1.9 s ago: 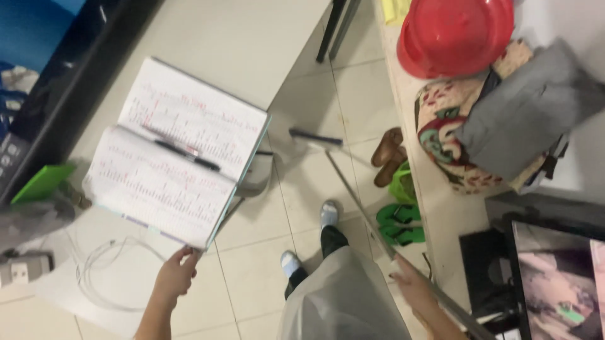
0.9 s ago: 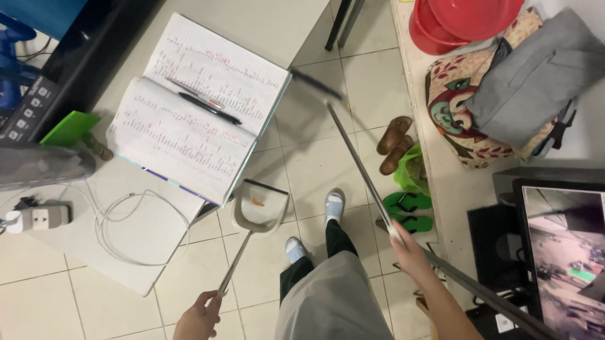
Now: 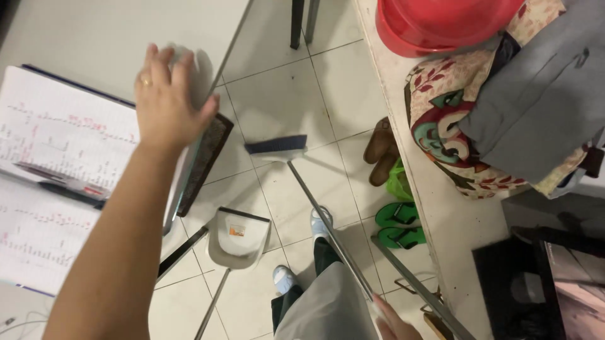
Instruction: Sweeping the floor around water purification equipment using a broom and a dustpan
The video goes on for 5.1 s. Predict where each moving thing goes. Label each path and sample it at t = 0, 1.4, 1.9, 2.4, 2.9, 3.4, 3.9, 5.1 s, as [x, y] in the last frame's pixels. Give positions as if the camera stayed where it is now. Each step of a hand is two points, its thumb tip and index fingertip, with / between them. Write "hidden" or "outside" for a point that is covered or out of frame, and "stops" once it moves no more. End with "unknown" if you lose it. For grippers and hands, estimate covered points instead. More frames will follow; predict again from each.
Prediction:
broom with dark blue bristles and metal handle: [317, 206] [293, 145] [323, 100] [310, 230] [372, 181] [335, 257] [298, 239] outside
white long-handled dustpan: [236, 246] [236, 246] [236, 246] [236, 246] [236, 246] [233, 249] [233, 278] outside
left hand: [217, 98]/[187, 54] [219, 86]/[192, 22] outside/[136, 324] unknown
right hand: [374, 314]/[374, 294] [347, 231]/[342, 212] [367, 185]/[366, 160] [369, 319]/[355, 282] [403, 260]/[409, 230] outside/[381, 307] [340, 293]/[337, 266] outside

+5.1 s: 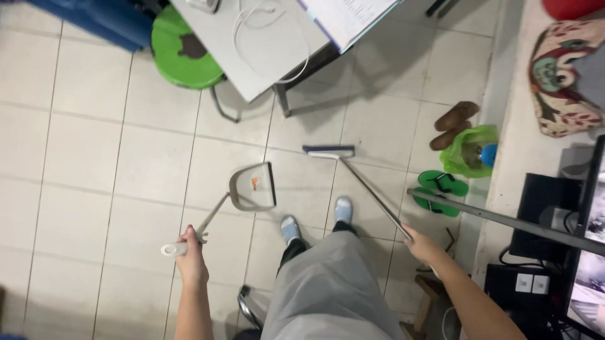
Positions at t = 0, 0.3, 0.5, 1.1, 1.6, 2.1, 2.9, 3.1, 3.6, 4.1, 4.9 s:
broom with dark blue bristles and metal handle: [369, 192] [412, 124] [426, 89] [410, 192] [363, 213] [389, 206] [398, 264] [340, 251] [386, 177] [250, 214] [245, 216]
white long-handled dustpan: [249, 189] [255, 182] [255, 188] [281, 161] [284, 160] [274, 162] [278, 174] [280, 173] [248, 168] [223, 169] [225, 171]
left hand: [188, 228]/[192, 234] [200, 198]/[204, 207] [194, 197]/[194, 204] [229, 178]/[229, 185] [252, 158]/[252, 165] [215, 157]/[217, 163] [209, 166]/[208, 173] [225, 167]/[224, 176] [135, 174]/[136, 180] [126, 168]/[129, 177] [112, 186]/[117, 193]
right hand: [408, 237]/[402, 221] [424, 186]/[432, 172] [427, 142]/[428, 125] [448, 274]/[447, 257] [374, 276]/[378, 258] [368, 261]/[380, 253] [361, 311]/[373, 304] [316, 315]/[328, 302] [363, 227]/[372, 220] [281, 277]/[286, 261] [284, 287]/[289, 272]

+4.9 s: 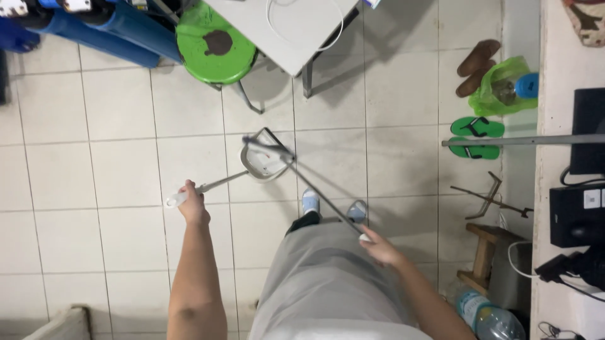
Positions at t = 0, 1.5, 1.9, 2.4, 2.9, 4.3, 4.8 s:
broom with dark blue bristles and metal handle: [310, 187] [335, 207] [430, 244] [472, 279] [501, 322] [427, 307] [407, 299]
white long-handled dustpan: [264, 161] [286, 164] [347, 163] [451, 218] [457, 233] [457, 240] [465, 242]
left hand: [187, 182]/[192, 188] [212, 174]/[210, 179] [285, 147]/[282, 150] [403, 174]/[396, 177] [430, 184]/[421, 188] [442, 196]/[431, 198] [444, 212]/[434, 209]
right hand: [364, 243]/[363, 231] [352, 262]/[359, 251] [407, 324]/[406, 316] [437, 304]/[447, 293] outside outside [390, 333]/[394, 325]

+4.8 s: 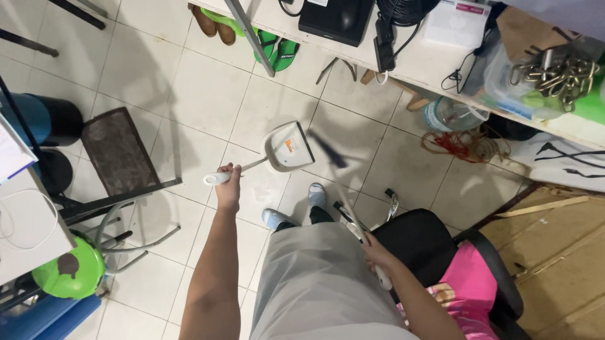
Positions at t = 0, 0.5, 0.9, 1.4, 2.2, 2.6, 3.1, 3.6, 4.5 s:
broom with dark blue bristles and metal handle: [348, 208] [411, 164] [343, 193] [333, 197] [324, 186] [217, 298] outside [111, 305] outside
white long-handled dustpan: [285, 149] [274, 159] [266, 163] [254, 171] [190, 313] outside outside outside outside
left hand: [238, 165]/[234, 171] [217, 181]/[214, 186] [220, 178]/[217, 183] [219, 186]/[217, 188] outside outside outside outside outside
right hand: [363, 245]/[366, 232] [402, 208]/[408, 198] [378, 245]/[382, 232] [356, 225]/[359, 214] [338, 206]/[340, 208] [248, 314]/[245, 301] outside [142, 320]/[135, 302] outside

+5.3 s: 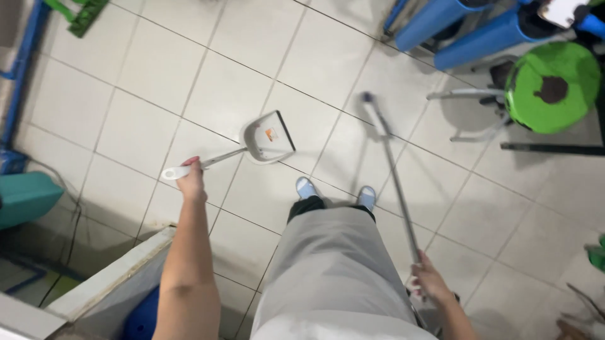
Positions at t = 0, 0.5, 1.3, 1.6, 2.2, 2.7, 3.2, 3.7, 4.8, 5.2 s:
broom with dark blue bristles and metal handle: [395, 179] [383, 214] [415, 148] [330, 62] outside outside outside [264, 3] outside [195, 14]
white long-handled dustpan: [265, 140] [276, 137] [225, 113] [202, 73] [221, 23] [220, 13] [215, 13] [205, 27] [118, 44] [26, 92]
left hand: [198, 161]/[196, 156] [216, 150]/[214, 144] [148, 165]/[144, 163] [125, 125]/[124, 126] [119, 75]/[120, 79] [130, 59]/[130, 60] [130, 55]/[129, 56] [139, 70]/[134, 69] [68, 111]/[61, 111] [7, 142]/outside
right hand: [411, 265]/[419, 251] [382, 260]/[389, 247] [395, 188]/[392, 194] [336, 105]/[334, 105] outside [349, 45]/[358, 37] outside [314, 23]/[313, 21] [338, 3]/outside [221, 46]/[225, 45]

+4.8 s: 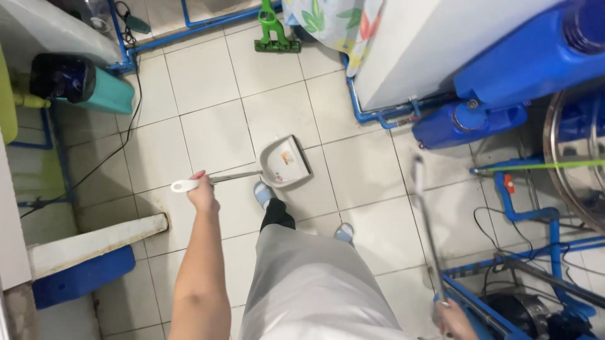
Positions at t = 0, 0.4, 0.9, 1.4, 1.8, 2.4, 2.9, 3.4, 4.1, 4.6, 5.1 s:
broom with dark blue bristles and metal handle: [430, 236] [345, 184] [230, 106] [306, 85] [299, 61] [329, 101] [261, 93] [298, 103] [303, 92] [304, 79] [305, 87]
white long-handled dustpan: [282, 164] [196, 119] [176, 103] [193, 96] [198, 75] [236, 68] [228, 68] [196, 100] [201, 98] stops
left hand: [206, 176]/[202, 171] [148, 136]/[145, 133] [125, 114]/[122, 109] [133, 115]/[130, 113] [143, 91]/[137, 87] [179, 76]/[176, 72] [177, 75]/[175, 70] [130, 133]/[126, 136] [132, 132]/[128, 135] [137, 132]/[132, 134] [139, 138]/[135, 140]
right hand: [433, 301]/[442, 296] [337, 227]/[340, 221] [263, 157]/[266, 142] [309, 136]/[320, 124] [313, 113]/[321, 101] [337, 153]/[348, 146] [289, 133]/[295, 131] [325, 119]/[330, 124] [327, 107]/[331, 106] [333, 99]/[337, 100] [327, 104]/[333, 105]

